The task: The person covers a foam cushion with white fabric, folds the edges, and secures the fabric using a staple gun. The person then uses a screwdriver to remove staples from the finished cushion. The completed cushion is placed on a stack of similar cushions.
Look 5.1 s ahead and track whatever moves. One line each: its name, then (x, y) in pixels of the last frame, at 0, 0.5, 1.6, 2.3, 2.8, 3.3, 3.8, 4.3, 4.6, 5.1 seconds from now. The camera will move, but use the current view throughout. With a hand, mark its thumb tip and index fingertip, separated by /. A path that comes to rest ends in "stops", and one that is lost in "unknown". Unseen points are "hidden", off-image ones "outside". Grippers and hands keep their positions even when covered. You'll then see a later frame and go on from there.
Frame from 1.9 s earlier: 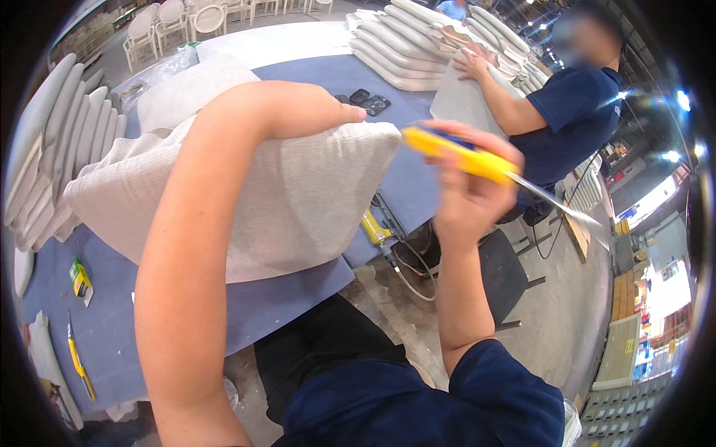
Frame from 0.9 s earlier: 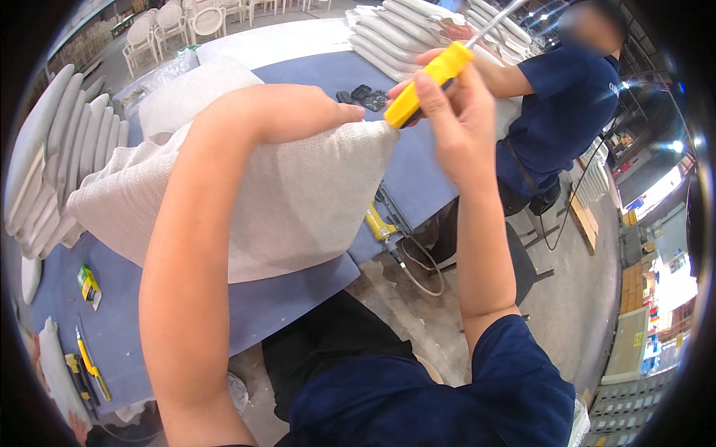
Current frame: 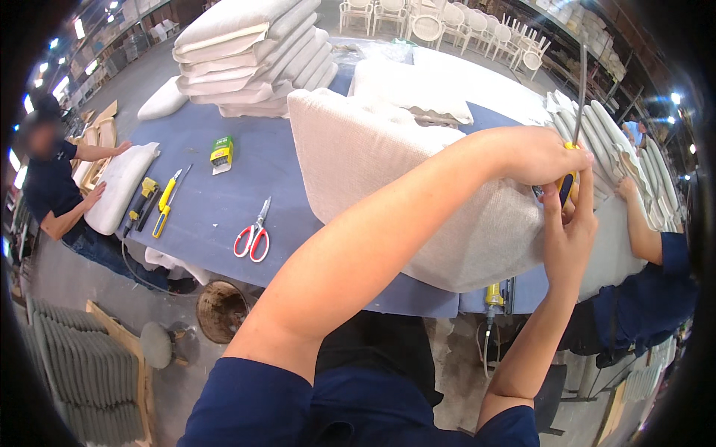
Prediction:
white fabric-covered cushion: (420, 190) (412, 222) (371, 188) (391, 178) (386, 179) (380, 189) (381, 192) (422, 197) (455, 248) (440, 254)
yellow-handled screwdriver: (573, 151) (184, 157) (170, 250) (149, 203) (146, 144) (96, 176) (128, 223) (226, 194) (269, 228) (299, 216)
left hand: (590, 161)/(553, 186) (140, 152)/(209, 122) (141, 269)/(185, 223) (121, 194)/(169, 166) (125, 122)/(182, 117) (68, 179)/(111, 144) (96, 229)/(142, 201) (240, 209)/(240, 221) (280, 240)/(266, 244) (295, 319)/(321, 271)
right hand: (553, 182)/(572, 154) (587, 247)/(565, 233) (325, 155)/(336, 166) (320, 142)/(331, 155) (325, 163)/(333, 169) (332, 188)/(339, 191) (338, 201)/(343, 201) (339, 235)/(349, 235) (377, 320)/(365, 292) (384, 343)/(367, 305)

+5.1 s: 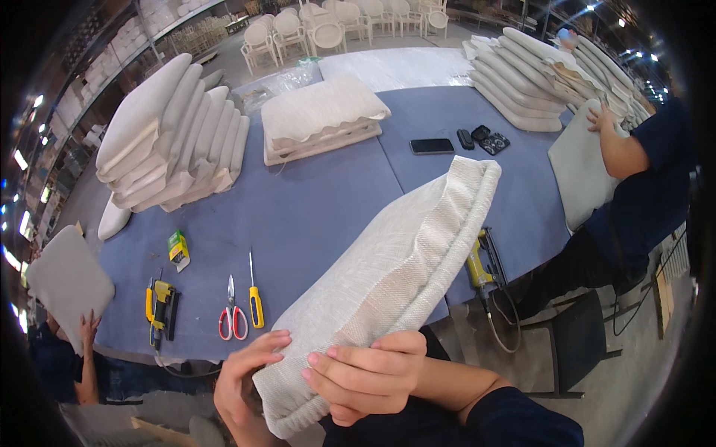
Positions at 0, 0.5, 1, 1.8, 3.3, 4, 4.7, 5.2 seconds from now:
white fabric-covered cushion: (375, 288) (345, 263) (394, 297) (402, 272) (287, 239) (306, 235) (317, 238) (289, 233)
left hand: (263, 394)/(276, 342) (289, 354)/(241, 326) (293, 355)/(297, 346) (338, 359)/(324, 342) (245, 373)/(214, 330) (272, 372)/(239, 334) (294, 373)/(262, 340) (267, 344)/(231, 312)
right hand: (331, 402)/(310, 370) (440, 303)/(412, 243) (532, 181)/(525, 152) (488, 197)/(479, 170) (437, 273)/(432, 265) (435, 256)/(435, 254) (436, 255)/(443, 268) (436, 256)/(444, 266)

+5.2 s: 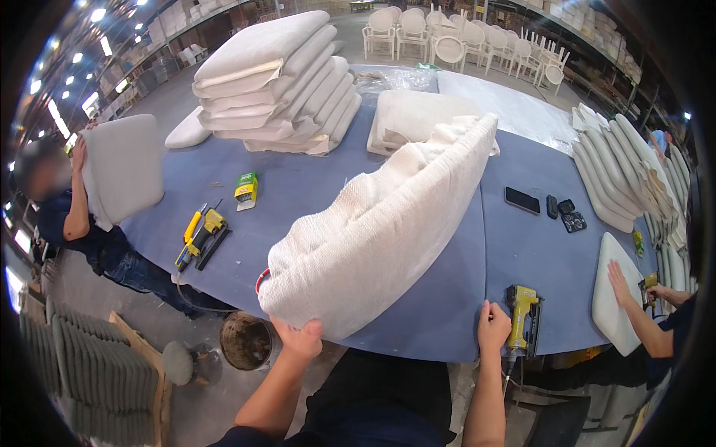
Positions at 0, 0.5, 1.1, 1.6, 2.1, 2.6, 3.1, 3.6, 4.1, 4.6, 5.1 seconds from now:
white fabric-covered cushion: (380, 229) (379, 230) (442, 278) (416, 313) (445, 362) (418, 338) (357, 251) (487, 240) (459, 218) (478, 238) (442, 259)
left hand: (314, 325)/(285, 278) (311, 318)/(288, 275) (391, 360)/(376, 303) (294, 321)/(295, 288) (316, 282)/(313, 258) (230, 252)/(318, 284) (441, 105)/(455, 155) (522, 89)/(526, 125) (455, 48)/(475, 88) (463, 63)/(483, 110) (383, 66)/(412, 73)
right hand: (485, 302)/(487, 315) (486, 302)/(489, 318) (487, 304)/(492, 299) (539, 309)/(574, 241) (544, 379)/(544, 361) (477, 380)/(487, 356) (425, 312)/(440, 282) (435, 315)/(440, 293) (426, 313)/(426, 299) (495, 255)/(492, 244) (485, 56)/(402, 112)

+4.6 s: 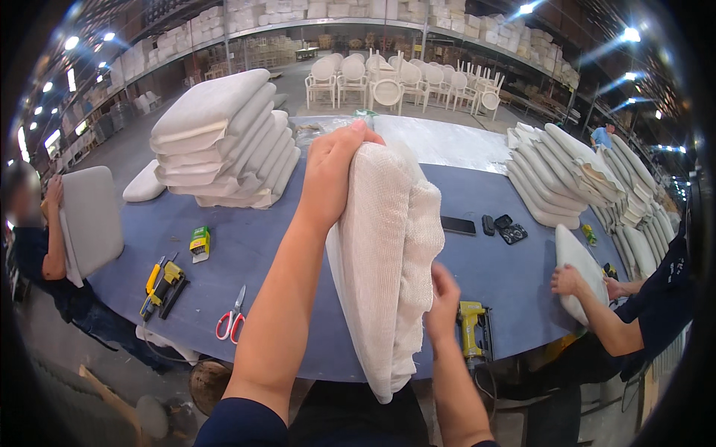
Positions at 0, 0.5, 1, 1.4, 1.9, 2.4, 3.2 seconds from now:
white fabric-covered cushion: (386, 257) (351, 275) (280, 279) (281, 272) (293, 275) (279, 284) (294, 277)
yellow-handled screwdriver: (264, 291) (264, 291) (264, 291) (264, 291) (230, 274) (125, 294) (163, 273)
left hand: (355, 121)/(380, 154) (297, 132)/(323, 133) (233, 193)/(207, 131) (258, 298)/(246, 290) (234, 294)/(227, 284) (126, 287)/(93, 247) (181, 249)/(146, 212)
right hand: (423, 275)/(419, 266) (348, 122)/(300, 170) (221, 151)/(208, 183) (236, 135)/(215, 170) (248, 133)/(225, 165) (226, 144)/(206, 171) (248, 130)/(220, 159)

